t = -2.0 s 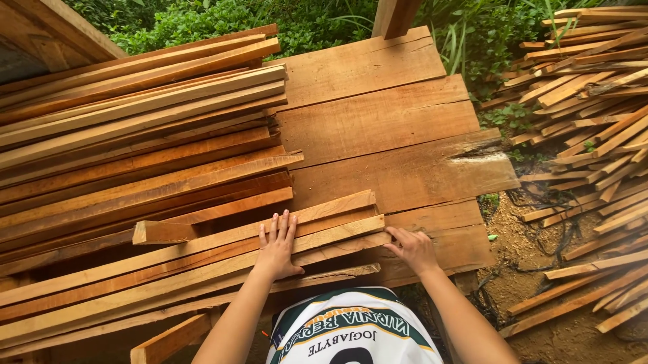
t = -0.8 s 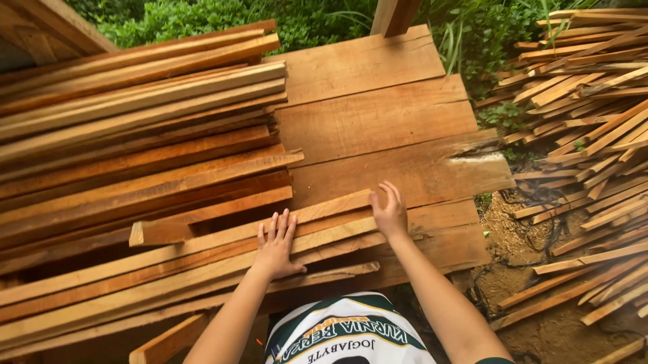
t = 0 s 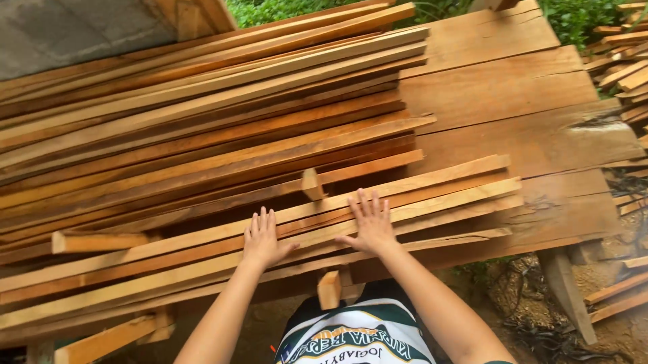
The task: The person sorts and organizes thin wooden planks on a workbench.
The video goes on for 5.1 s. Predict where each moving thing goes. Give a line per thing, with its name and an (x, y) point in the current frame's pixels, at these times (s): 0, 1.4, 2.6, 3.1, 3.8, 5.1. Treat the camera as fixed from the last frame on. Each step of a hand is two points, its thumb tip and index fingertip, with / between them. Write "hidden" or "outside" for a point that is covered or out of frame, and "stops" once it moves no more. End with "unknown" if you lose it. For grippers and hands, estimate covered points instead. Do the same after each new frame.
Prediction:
left hand: (296, 244)/(271, 209) (226, 281)/(200, 237) (214, 287)/(213, 265) (207, 294)/(205, 277) (210, 295)/(204, 274) (264, 276)/(245, 236)
right hand: (336, 241)/(350, 196) (244, 271)/(258, 223) (278, 277)/(265, 263) (274, 278)/(258, 264) (261, 279)/(248, 263) (252, 270)/(262, 232)

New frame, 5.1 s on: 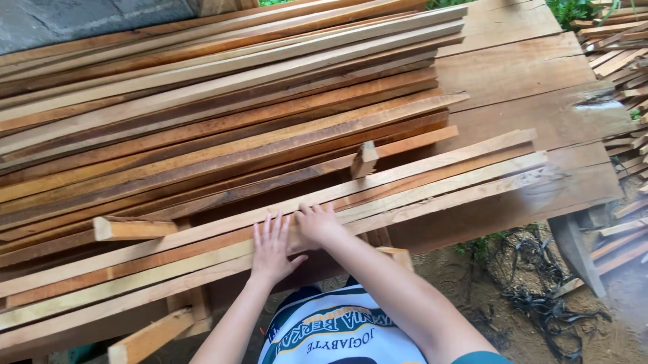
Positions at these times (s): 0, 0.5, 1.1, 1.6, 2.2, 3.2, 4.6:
left hand: (304, 258)/(284, 217) (343, 241)/(331, 196) (368, 223)/(340, 187) (462, 219)/(443, 165) (455, 214)/(440, 166) (461, 211)/(445, 163) (328, 251)/(315, 210)
right hand: (295, 251)/(299, 213) (400, 237)/(387, 188) (443, 182)/(458, 162) (491, 181)/(500, 182) (510, 168)/(502, 174) (491, 152)/(489, 149) (372, 226)/(370, 190)

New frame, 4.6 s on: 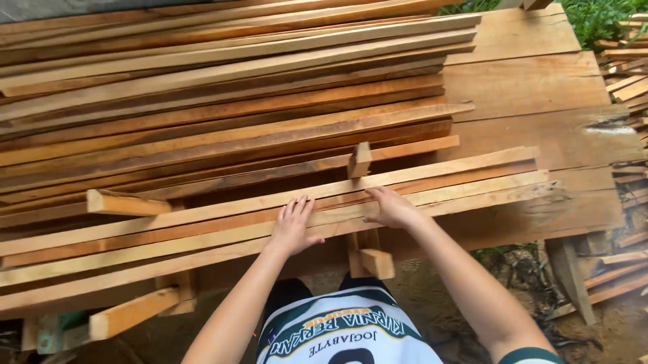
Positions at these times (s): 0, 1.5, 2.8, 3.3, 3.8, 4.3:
left hand: (320, 240)/(311, 198) (250, 272)/(261, 277) (246, 264)/(262, 264) (128, 280)/(153, 270) (134, 269)/(158, 259) (148, 267)/(167, 262)
right hand: (366, 219)/(369, 183) (238, 223)/(269, 208) (210, 219)/(221, 204) (96, 259)/(103, 225) (85, 227)/(135, 219) (94, 229)/(139, 223)

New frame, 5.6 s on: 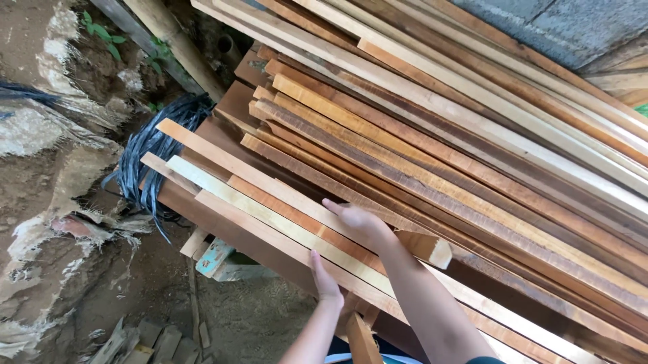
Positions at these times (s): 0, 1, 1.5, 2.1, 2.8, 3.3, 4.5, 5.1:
left hand: (312, 254)/(316, 248) (424, 319)/(421, 313) (426, 312)/(413, 304) (422, 312)/(414, 307) (422, 312)/(414, 307) (349, 342)/(352, 340) (341, 258)/(338, 257) (293, 263)/(297, 264)
right hand: (324, 205)/(336, 209) outside/(483, 323) (458, 308)/(473, 316) (459, 304)/(448, 298) (466, 308)/(466, 296) (395, 300)/(399, 285) (338, 228)/(361, 222) (322, 228)/(329, 220)

